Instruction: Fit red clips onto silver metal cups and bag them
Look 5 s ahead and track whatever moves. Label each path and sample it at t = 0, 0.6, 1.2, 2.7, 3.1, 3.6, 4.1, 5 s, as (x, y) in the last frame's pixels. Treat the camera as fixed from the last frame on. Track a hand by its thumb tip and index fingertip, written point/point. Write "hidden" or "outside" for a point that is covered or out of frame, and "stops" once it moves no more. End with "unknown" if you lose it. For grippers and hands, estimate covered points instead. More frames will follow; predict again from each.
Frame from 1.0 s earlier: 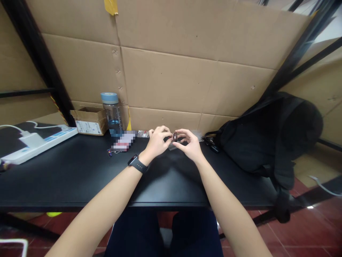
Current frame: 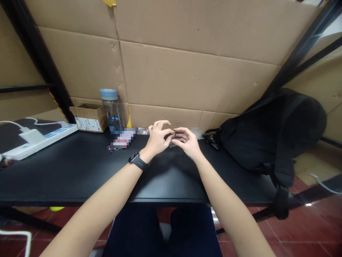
silver metal cup: (175, 134) (175, 135) (171, 142) (173, 156) stops
red plastic clip: (174, 134) (174, 134) (174, 141) (174, 154) stops
silver metal cup: hidden hidden hidden (188, 150) (188, 145) (182, 136) (177, 134) (176, 134)
red plastic clip: hidden hidden hidden hidden (158, 144) (164, 137) (172, 134) (174, 134)
left hand: (171, 135)/(173, 136) (173, 135)/(173, 135) (176, 146)/(174, 144) (155, 145)/(156, 145) (156, 146)/(156, 146) (164, 137)/(164, 137) (171, 135)/(172, 135) (173, 135)/(174, 136)
right hand: (173, 141)/(176, 131) (176, 135)/(174, 136) (176, 138)/(175, 140) (189, 153)/(187, 147) (188, 149)/(186, 142) (183, 141)/(181, 133) (176, 141)/(178, 129) (174, 141)/(177, 130)

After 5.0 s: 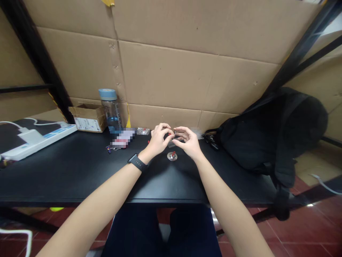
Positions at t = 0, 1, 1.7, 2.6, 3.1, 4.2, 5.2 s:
silver metal cup: (172, 156) (172, 156) (172, 156) (172, 156) (170, 157) (174, 140) (185, 137)
red plastic clip: (174, 154) (174, 154) (174, 154) (174, 154) (172, 153) (177, 137) (185, 135)
silver metal cup: (175, 134) (173, 133) (172, 136) (166, 139) (169, 135) (171, 137) hidden
left hand: (173, 135)/(173, 136) (171, 133)/(172, 133) (170, 133)/(173, 129) (171, 138)/(171, 139) (167, 134)/(168, 135) (171, 137)/(172, 137) (175, 153)/(172, 149)
right hand: (173, 141)/(176, 130) (176, 135)/(174, 136) (175, 137)/(175, 139) (172, 147)/(173, 142) (172, 157)/(172, 157) (175, 138)/(174, 132) (182, 140)/(182, 130)

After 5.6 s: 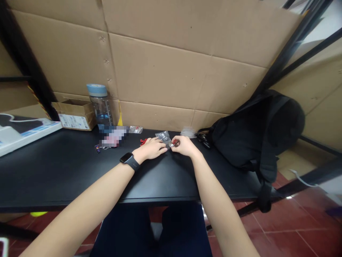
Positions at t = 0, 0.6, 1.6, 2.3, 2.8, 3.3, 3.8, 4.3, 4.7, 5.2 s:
small clear plastic bag: (164, 138) (163, 139) (164, 141) (163, 146) (165, 142) (164, 140) (164, 141) (165, 143) (168, 139) (169, 138)
left hand: (168, 149)/(165, 151) (165, 153)/(167, 152) (165, 155)/(166, 155) (153, 147)/(162, 142) (160, 147)/(162, 146) (157, 141)/(161, 138) (160, 143)/(162, 142) (159, 140)/(161, 134) (166, 148)/(170, 141) (168, 145)/(171, 140)
right hand: (174, 149)/(173, 145) (168, 149)/(169, 143) (166, 142)/(168, 135) (172, 148)/(168, 142) (168, 147)/(168, 146) (170, 144)/(167, 136) (167, 142)/(166, 143) (169, 142)/(171, 144) (173, 140)/(174, 143) (175, 140)/(176, 137)

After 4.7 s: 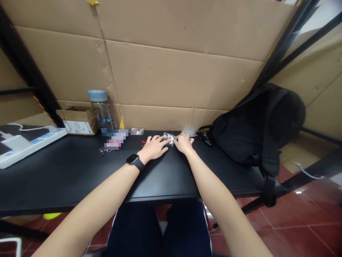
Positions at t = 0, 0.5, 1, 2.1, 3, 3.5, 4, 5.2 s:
small clear plastic bag: (169, 138) (170, 138) (166, 137) (150, 132) stops
small clear plastic bag: hidden hidden hidden hidden hidden (187, 133) (187, 133) (167, 138)
left hand: (168, 148)/(171, 141) (169, 144)/(172, 139) (171, 144)/(170, 140) (155, 134)/(153, 135) unknown
right hand: (174, 139)/(175, 142) (176, 139)/(177, 136) (176, 139)/(178, 133) (177, 137)/(180, 135) (196, 138)/(192, 137) (193, 136)/(190, 133) (192, 137)/(189, 132) (177, 141)/(173, 136)

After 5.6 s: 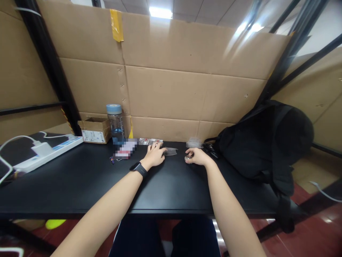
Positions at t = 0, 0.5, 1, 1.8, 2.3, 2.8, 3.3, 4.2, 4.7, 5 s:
silver metal cup: (189, 156) (188, 157) (188, 158) (188, 152) (186, 149) (179, 148) (176, 147) (172, 146) stops
red plastic clip: hidden hidden hidden (157, 153) (159, 148) (164, 142) (166, 144) (171, 146) stops
left hand: (163, 156)/(167, 151) (163, 157)/(167, 154) (152, 146)/(154, 147) (156, 153)/(156, 153) (158, 148)/(158, 149) (163, 143)/(166, 143) (166, 144)/(167, 144) (170, 148)/(171, 148) stops
right hand: (187, 163)/(186, 154) (188, 163)/(186, 155) (188, 163)/(187, 154) (185, 156)/(186, 149) (183, 156)/(183, 146) (177, 155)/(177, 144) (174, 153)/(176, 142) (170, 154)/(174, 142) (171, 153)/(177, 143) (172, 151)/(175, 147)

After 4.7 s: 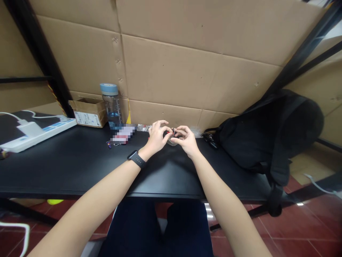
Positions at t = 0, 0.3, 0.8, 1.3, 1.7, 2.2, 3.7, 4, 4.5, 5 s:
silver metal cup: (174, 133) (174, 134) (173, 134) (173, 135) (171, 138) (168, 141) (171, 156) stops
red plastic clip: (173, 133) (172, 134) (172, 135) (172, 134) (171, 137) (171, 140) (173, 153) stops
red plastic clip: hidden hidden hidden hidden hidden hidden (160, 146) (163, 140) (164, 138) (165, 136)
left hand: (171, 133)/(171, 134) (171, 134)/(172, 134) (171, 136)/(171, 136) (170, 134)/(171, 134) (169, 129)/(170, 131) (173, 143)/(171, 142) (159, 147)/(160, 147) (164, 140)/(164, 141) (164, 139)/(165, 139) (166, 138)/(167, 136)
right hand: (172, 140)/(178, 130) (173, 138)/(176, 134) (172, 139)/(174, 136) (176, 134)/(172, 135) (173, 137)/(173, 139) (173, 139)/(172, 141) (185, 142)/(184, 144) (188, 150)/(187, 143) (188, 152)/(185, 144) (187, 150)/(184, 141)

